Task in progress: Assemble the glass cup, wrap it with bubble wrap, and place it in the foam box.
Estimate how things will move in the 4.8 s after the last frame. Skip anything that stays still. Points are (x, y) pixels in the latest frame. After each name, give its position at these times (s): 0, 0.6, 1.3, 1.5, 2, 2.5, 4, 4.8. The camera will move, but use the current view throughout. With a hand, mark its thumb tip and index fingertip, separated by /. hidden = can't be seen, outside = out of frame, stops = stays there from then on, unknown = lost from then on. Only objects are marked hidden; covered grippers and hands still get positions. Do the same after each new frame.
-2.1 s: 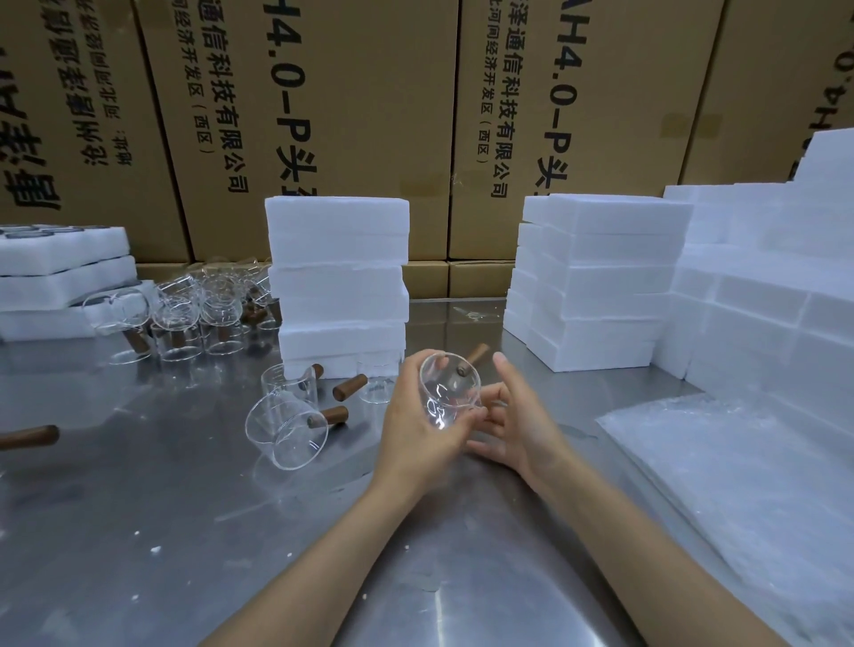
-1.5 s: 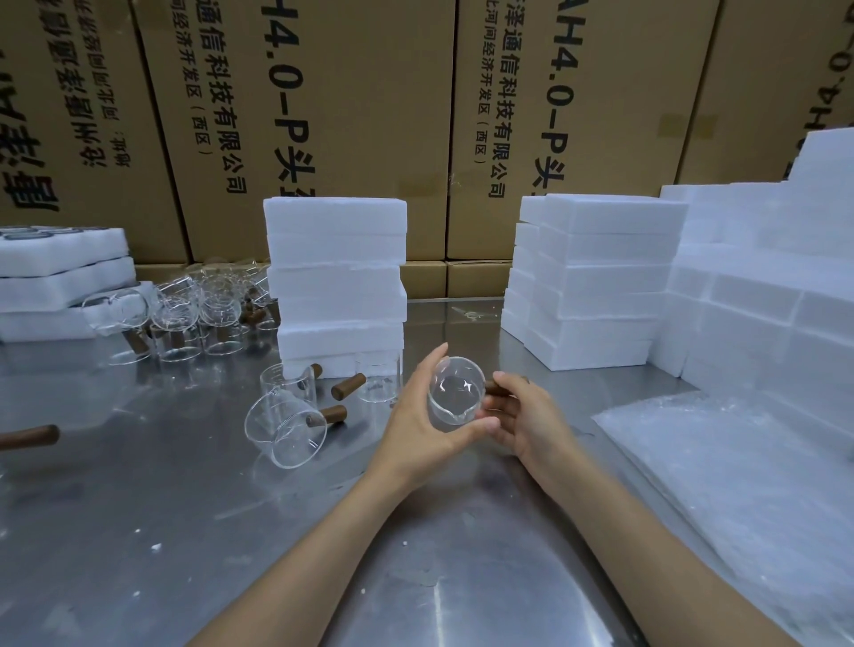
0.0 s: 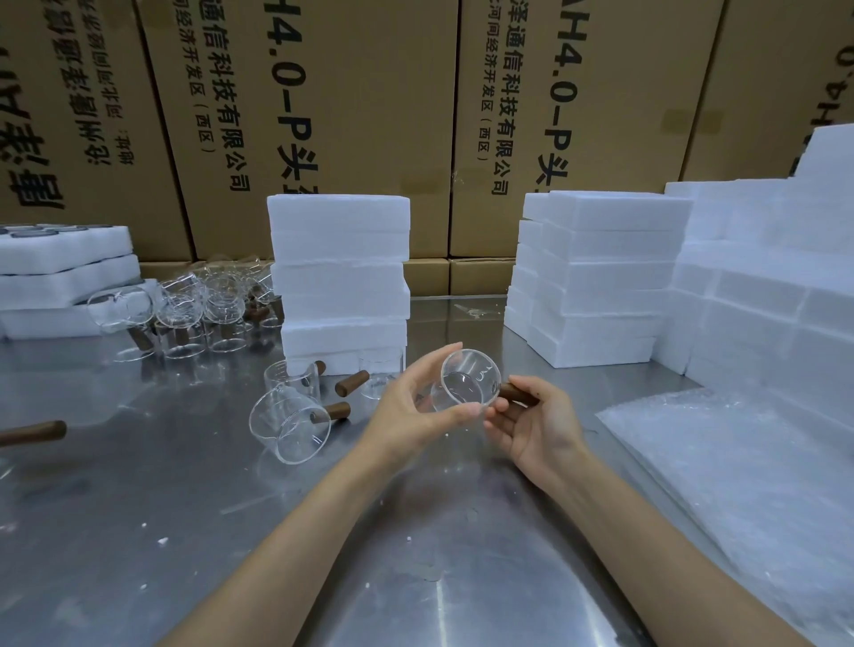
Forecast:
glass cup with wooden handle: (467, 382) (447, 406) (480, 379) (469, 385) (490, 372) (478, 377) (434, 382) (449, 369)
left hand: (477, 412)/(464, 349) (475, 380)/(443, 363) (462, 360)/(464, 353) (497, 369)/(461, 353) (520, 413)/(475, 328) (466, 353)/(461, 345) (439, 353)/(445, 355) (474, 395)/(435, 338)
right hand: (503, 377)/(495, 390) (478, 375)/(481, 405) (510, 391)/(507, 416) (508, 391)/(503, 420) (494, 391)/(521, 414) (495, 393)/(502, 415) (496, 353)/(468, 379) (480, 353)/(476, 363)

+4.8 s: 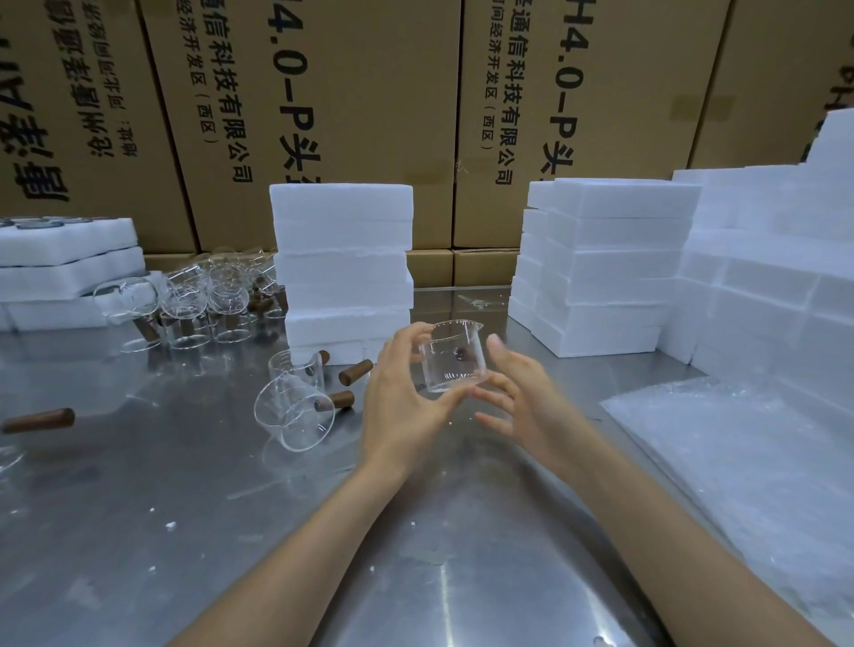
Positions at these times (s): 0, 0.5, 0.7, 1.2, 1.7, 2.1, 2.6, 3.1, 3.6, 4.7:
glass cup with wooden handle: (452, 356) (461, 345) (457, 352) (480, 354) (452, 358) (466, 342) (478, 377) (480, 398) (487, 403) (487, 403)
bubble wrap bag: (743, 470) (743, 470) (743, 470) (743, 470) (743, 470) (743, 470) (743, 470) (743, 470) (743, 470) (744, 439)
left hand: (477, 383)/(438, 326) (477, 380)/(431, 309) (469, 376)/(433, 313) (487, 386)/(414, 306) (468, 376)/(446, 318) (490, 369)/(435, 323) (485, 399)/(459, 356) (490, 415)/(470, 373) (484, 381)/(437, 347) (452, 358)/(462, 350)
right hand: (483, 341)/(479, 351) (482, 351)/(456, 355) (468, 348)/(460, 350) (490, 351)/(462, 372) (453, 369)/(462, 357) (478, 352)/(462, 361) (524, 361)/(498, 366) (515, 387)/(505, 393) (625, 416)/(654, 392) (651, 321)/(647, 336)

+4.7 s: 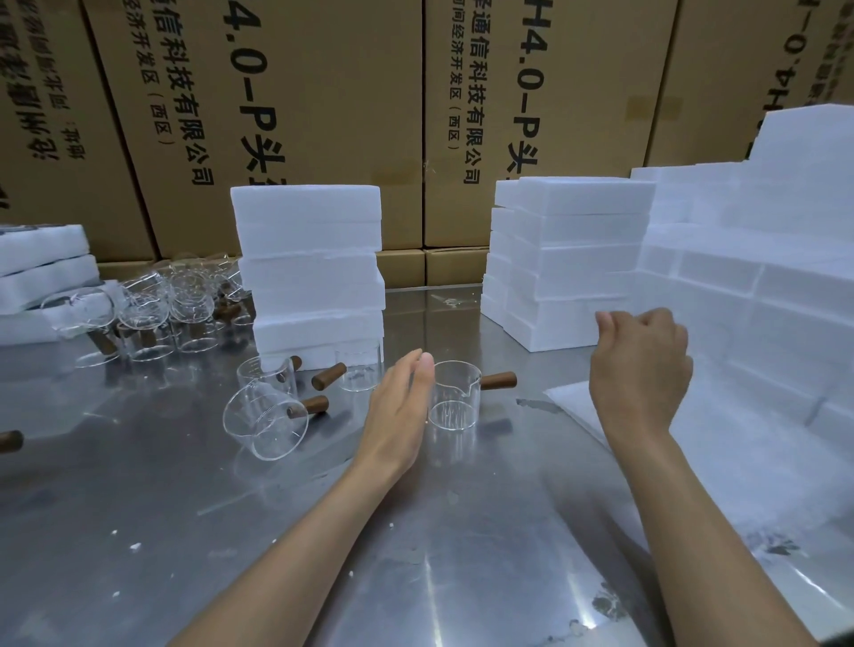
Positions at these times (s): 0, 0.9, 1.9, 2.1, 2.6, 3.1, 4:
glass cup with wooden handle: (454, 395) (454, 395) (454, 395) (454, 395) (463, 393) (525, 378) (507, 380)
bubble wrap bag: (701, 420) (675, 428) (411, 350) (397, 378) (398, 360) (432, 341) (436, 375)
left hand: (425, 357)/(435, 349) (495, 394)/(495, 375) (349, 341)/(352, 342) (355, 357)/(307, 344) (449, 405)/(436, 396) (443, 368)/(432, 378) (450, 404)/(447, 408)
right hand: (613, 313)/(611, 328) (576, 398)/(608, 386) (527, 342)/(526, 346) (495, 360)/(499, 374) (497, 343)/(495, 376) (566, 317)/(560, 339) (547, 314)/(538, 344)

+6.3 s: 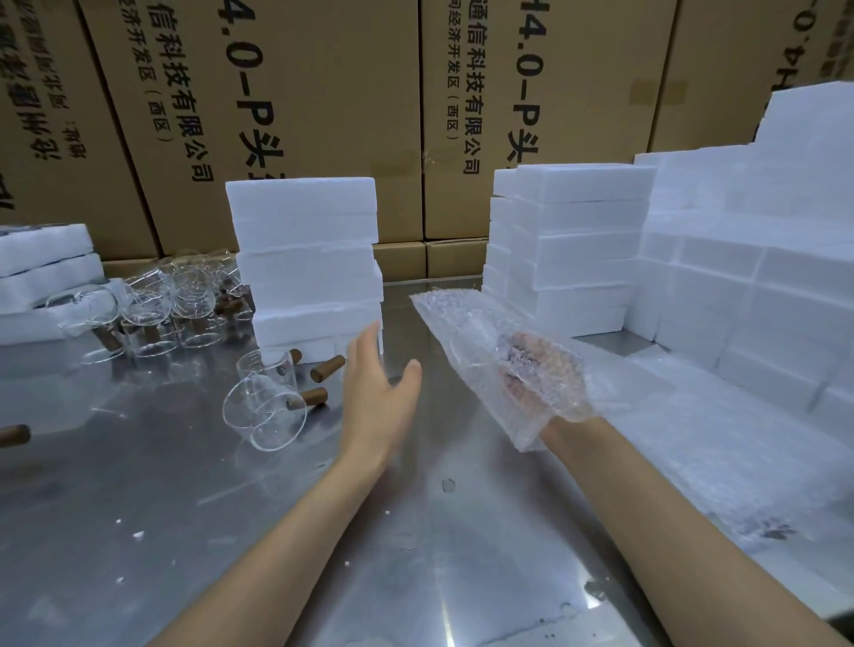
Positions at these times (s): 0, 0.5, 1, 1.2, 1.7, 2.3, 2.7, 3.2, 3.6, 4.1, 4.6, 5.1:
glass cup with wooden handle: hidden (470, 366) (446, 375) (403, 359) (446, 374) (467, 400) (455, 412) (457, 411) (458, 412) (453, 409) (449, 410) (437, 412)
bubble wrap bag: hidden (537, 379) (503, 373) (449, 334) (462, 321) (458, 347) (428, 374) (448, 385) (457, 406) (457, 406) (449, 407) (437, 410)
left hand: (412, 355)/(382, 317) (453, 396)/(451, 321) (460, 405)/(436, 346) (428, 369)/(393, 357) (468, 395)/(444, 358) (491, 430)/(473, 375) (479, 402)/(472, 362) (479, 400)/(468, 372) (463, 391)/(447, 399) (453, 375)/(440, 389) (434, 384)/(441, 408) (409, 364)/(437, 389)

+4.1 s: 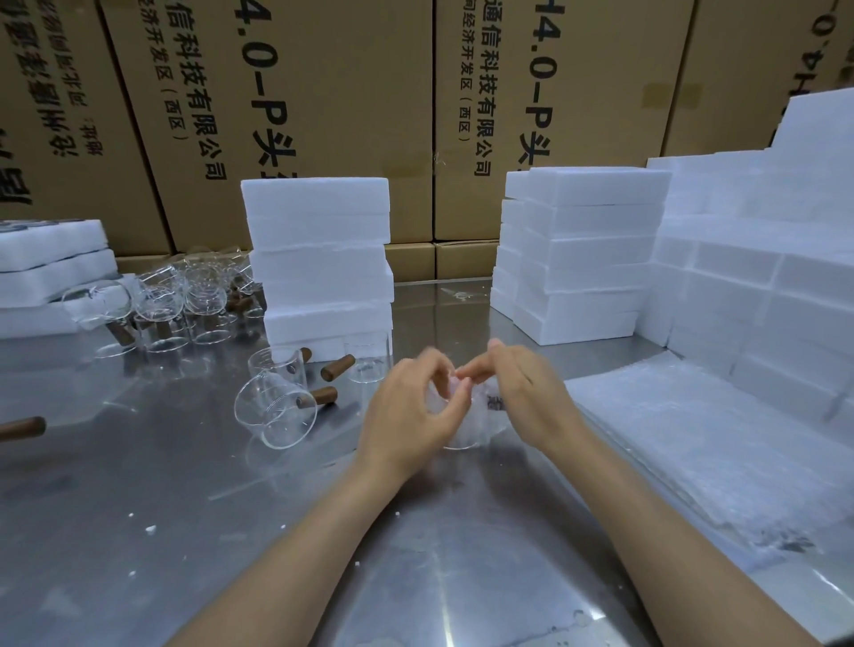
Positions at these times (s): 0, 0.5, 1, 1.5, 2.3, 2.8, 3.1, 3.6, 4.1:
bubble wrap bag: (467, 408) (459, 409) (447, 412) (472, 412) stops
white foam box lid: (316, 196) (316, 196) (316, 196) (316, 196) (329, 177) (483, 269) (492, 336) (495, 341) (496, 344)
white foam box base: (319, 231) (319, 231) (319, 231) (319, 231) (330, 215) (480, 309) (493, 380) stops
left hand: (464, 377)/(451, 391) (445, 386)/(451, 410) (421, 366)/(448, 391) (235, 233)/(239, 226) (252, 190)/(280, 210) (393, 263)/(423, 295) (415, 338)/(437, 373) (422, 335)/(416, 342) (466, 341)/(418, 310)
right hand: (495, 338)/(452, 383) (469, 362)/(471, 403) (457, 371)/(448, 393) (474, 245)/(442, 249) (404, 179)/(384, 188) (561, 263)/(553, 276) (557, 333)/(551, 352) (573, 326)/(582, 346) (519, 366)/(533, 401)

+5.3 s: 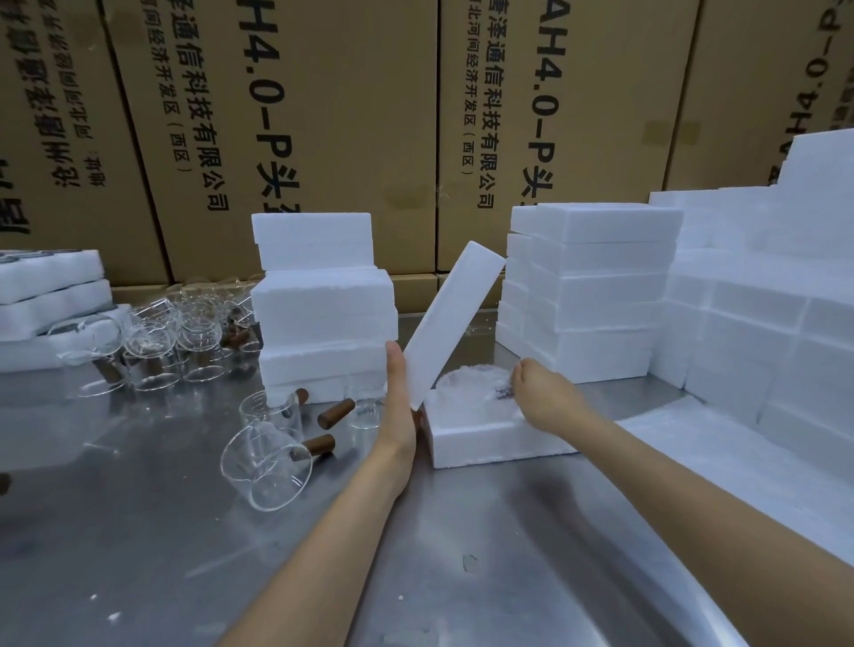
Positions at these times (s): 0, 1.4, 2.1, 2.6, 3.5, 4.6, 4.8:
white foam box lid: (451, 320) (499, 363) (501, 389) (494, 381) (462, 323) (470, 314) (474, 312)
white foam box base: (500, 434) (500, 434) (505, 442) (498, 433) (466, 354) (473, 342) (481, 340)
left hand: (400, 343)/(428, 346) (473, 361)/(428, 334) (483, 384)/(455, 370) (476, 371)/(423, 325) (464, 345)/(461, 315) (485, 340)/(470, 290) (489, 322)/(476, 282)
right hand: (524, 376)/(520, 383) (592, 339)/(565, 350) (589, 378)/(582, 407) (581, 362)/(566, 396) (558, 373)/(562, 374) (548, 376)/(553, 382) (549, 377)/(551, 385)

